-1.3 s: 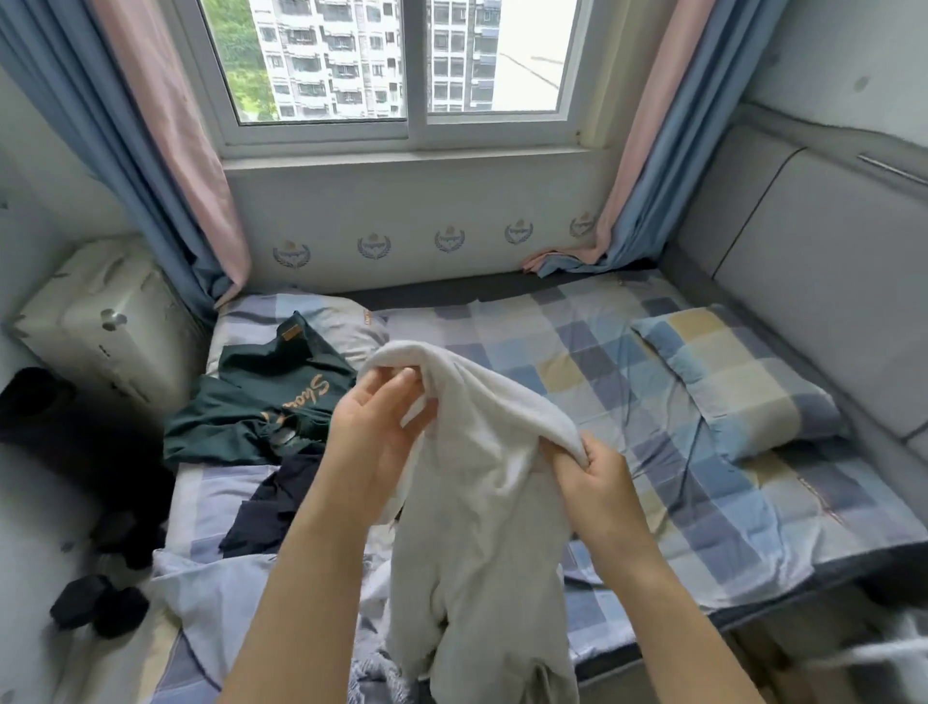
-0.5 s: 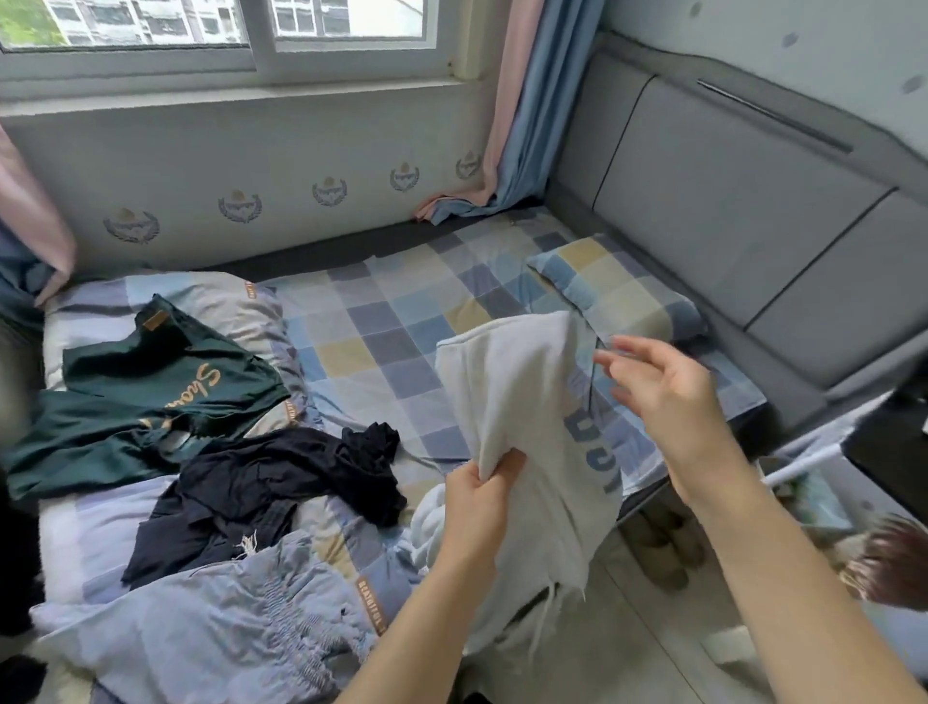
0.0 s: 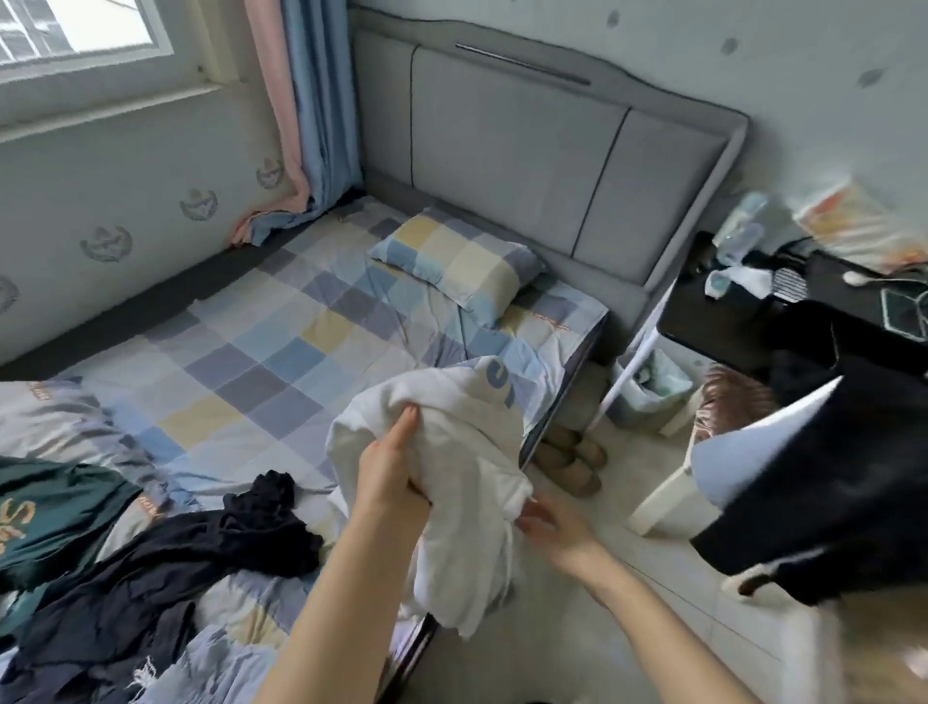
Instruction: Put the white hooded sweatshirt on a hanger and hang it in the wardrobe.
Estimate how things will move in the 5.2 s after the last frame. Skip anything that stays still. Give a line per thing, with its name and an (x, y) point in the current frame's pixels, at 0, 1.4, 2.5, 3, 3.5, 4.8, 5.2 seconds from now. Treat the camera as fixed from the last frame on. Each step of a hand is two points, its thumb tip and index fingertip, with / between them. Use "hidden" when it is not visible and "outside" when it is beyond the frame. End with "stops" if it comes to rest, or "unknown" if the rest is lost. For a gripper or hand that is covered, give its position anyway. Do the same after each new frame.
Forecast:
white hooded sweatshirt: (452, 479) outside outside outside outside outside outside
left hand: (421, 401)/(431, 418) outside outside outside outside outside outside
right hand: (512, 523)/(515, 518) outside outside outside outside unknown

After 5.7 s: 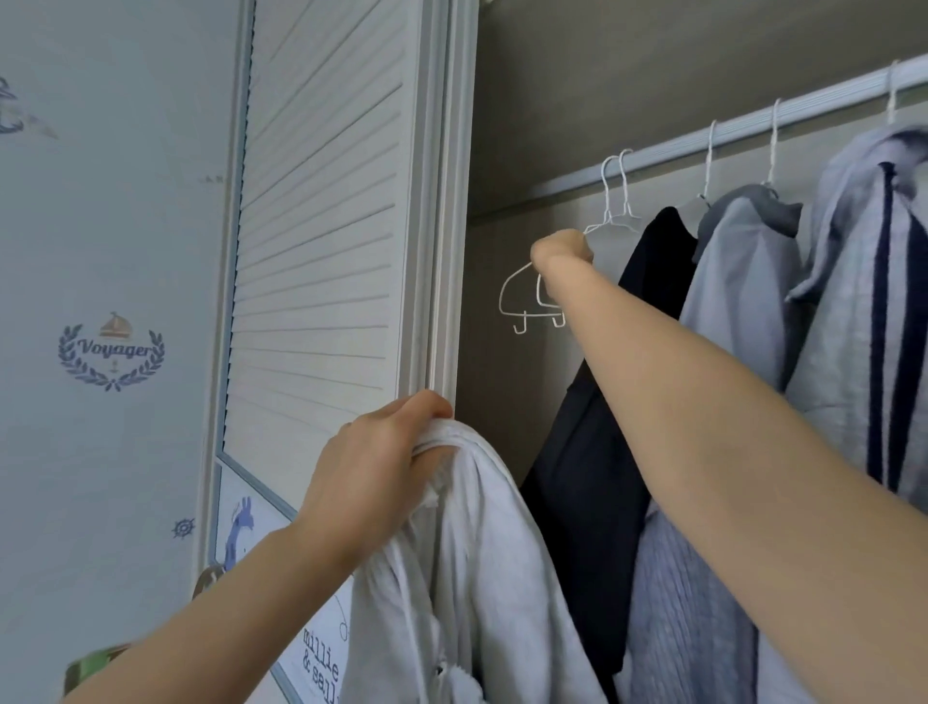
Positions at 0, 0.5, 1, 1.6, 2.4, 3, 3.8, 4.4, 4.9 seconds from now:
white hooded sweatshirt: (464, 581) (468, 699) outside outside hidden hidden hidden hidden hidden
white wire hanger: (602, 261) (613, 221) (644, 538) hidden hidden hidden hidden hidden hidden
left hand: (442, 442)/(447, 410) (431, 470)/(432, 445) (377, 550)/(386, 547) (347, 700)/(352, 696) unknown
right hand: (545, 251)/(552, 247) (522, 210)/(541, 222) (750, 474)/(750, 590) unknown

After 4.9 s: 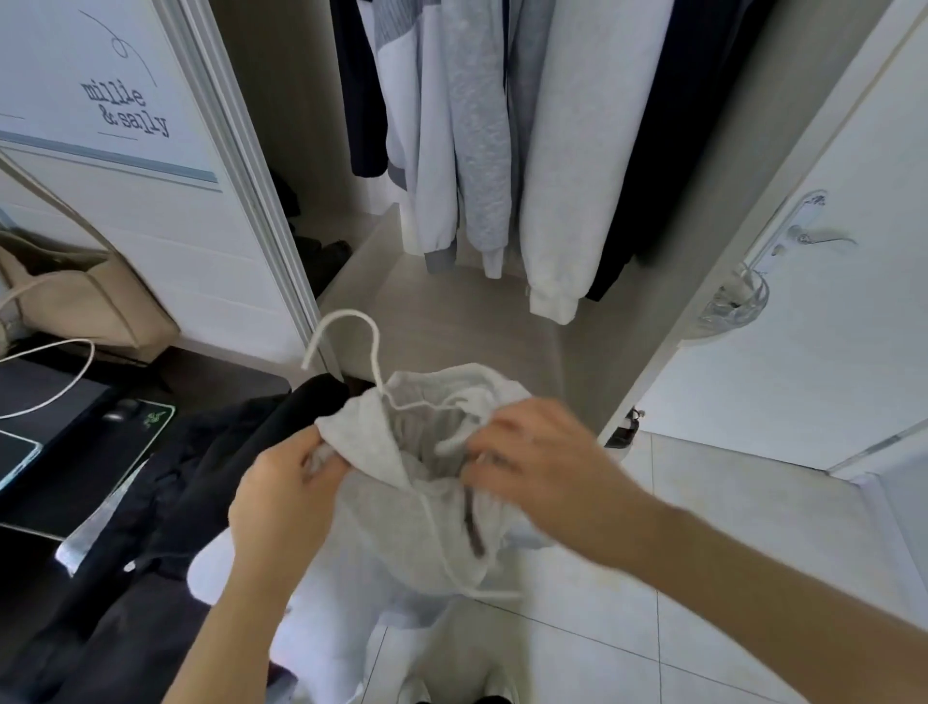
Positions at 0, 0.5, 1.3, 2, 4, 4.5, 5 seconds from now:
white hooded sweatshirt: (384, 530) (409, 472) (463, 528) (553, 480) hidden outside outside
white wire hanger: (406, 428) (390, 384) (452, 411) (595, 343) hidden outside outside
left hand: (340, 446)/(340, 473) (305, 404)/(292, 428) (397, 429)/(410, 400) (395, 344)/(422, 363) unknown
right hand: (499, 470)/(468, 473) (556, 372)/(542, 356) (501, 419)/(527, 418) (691, 357)/(730, 380) unknown

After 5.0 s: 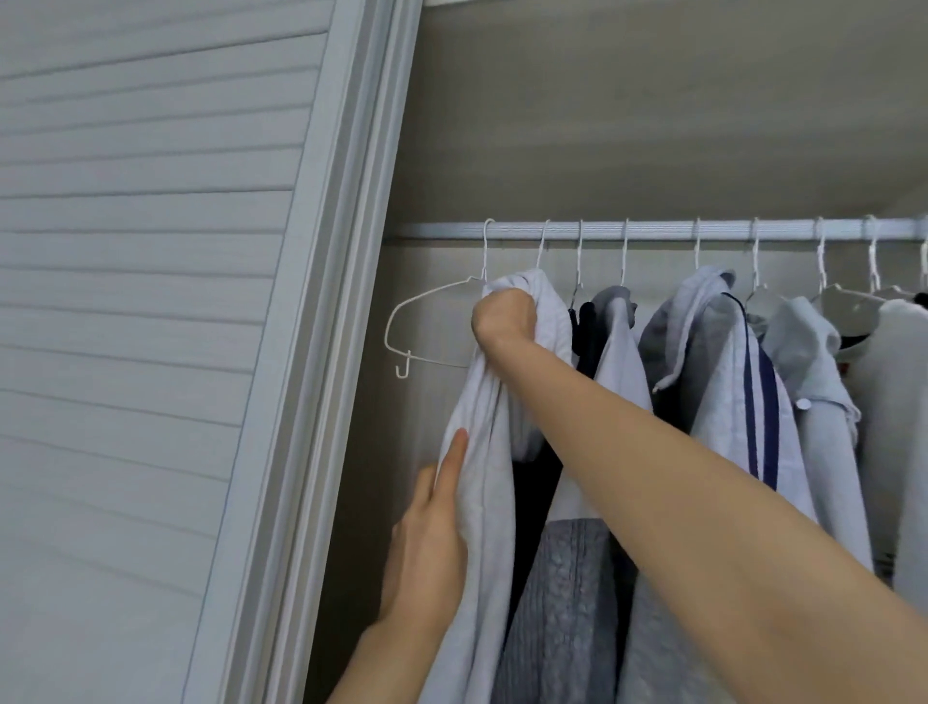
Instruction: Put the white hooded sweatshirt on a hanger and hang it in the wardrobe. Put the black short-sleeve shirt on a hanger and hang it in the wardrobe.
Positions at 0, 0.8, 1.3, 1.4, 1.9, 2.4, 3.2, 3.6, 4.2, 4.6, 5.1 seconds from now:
white hooded sweatshirt: (486, 472) (519, 488) (505, 497) stops
left hand: (444, 501)/(465, 423) (478, 619)/(519, 501) (487, 591)/(483, 507) (485, 618)/(490, 518) outside unknown
right hand: (490, 307)/(489, 306) (505, 365)/(514, 331) (438, 308)/(449, 283) (450, 325)/(461, 294) outside/(520, 555) unknown

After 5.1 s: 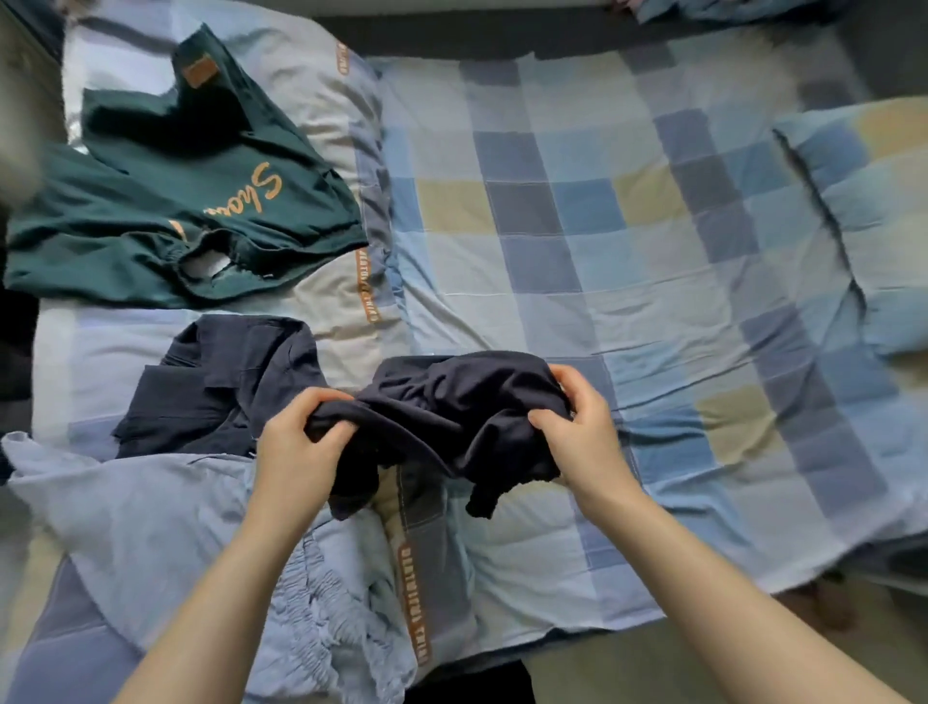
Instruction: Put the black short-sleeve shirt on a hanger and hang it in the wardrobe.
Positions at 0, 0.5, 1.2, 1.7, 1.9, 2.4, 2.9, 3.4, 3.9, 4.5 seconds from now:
black short-sleeve shirt: (450, 414) outside hidden hidden hidden hidden hidden hidden hidden hidden

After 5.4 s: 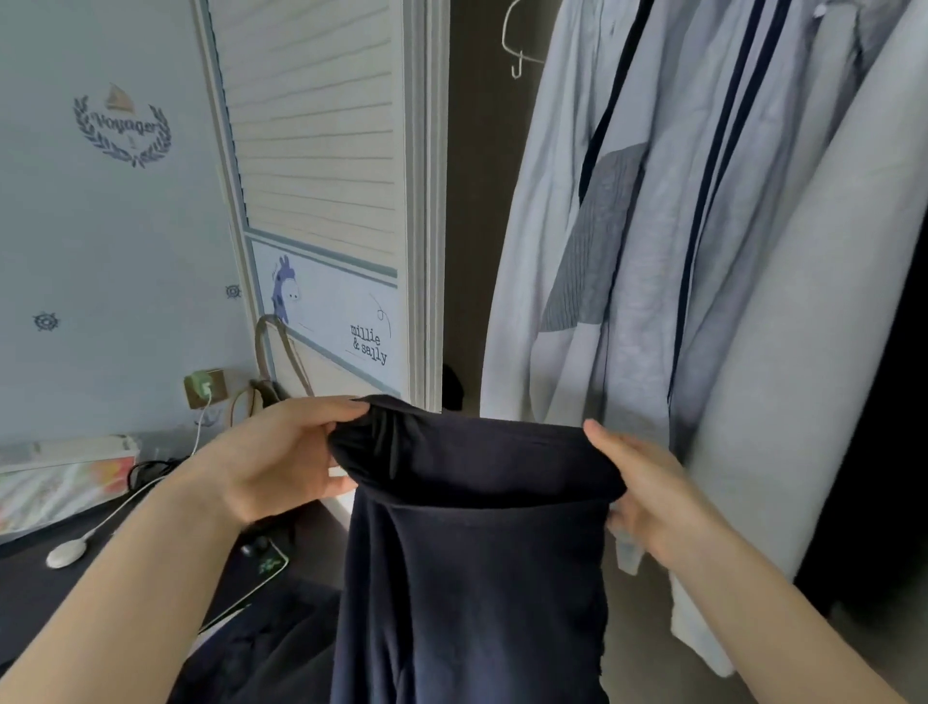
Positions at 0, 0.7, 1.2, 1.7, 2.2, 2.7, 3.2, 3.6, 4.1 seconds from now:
white wire hanger: (528, 29) (528, 29) (528, 29) (498, 8) (514, 5) outside (574, 97) (596, 282) (530, 345)
black short-sleeve shirt: (478, 552) (405, 368) (400, 304) (393, 287) (394, 267) (395, 288) (415, 374) (404, 432) (391, 448)
left hand: (375, 411)/(390, 418) (389, 243)/(393, 265) (406, 181)/(406, 210) (402, 181)/(404, 205) (405, 183)/(406, 208) (406, 188)/(404, 210) (414, 224)/(410, 250) (411, 270)/(393, 284) (390, 280)/(373, 305)
right hand: (579, 423)/(571, 448) (479, 285)/(498, 305) outside outside/(490, 27) (494, 15)/(485, 36) outside (660, 200)/(649, 230) (766, 348)/(783, 411) (689, 389)/(714, 442)

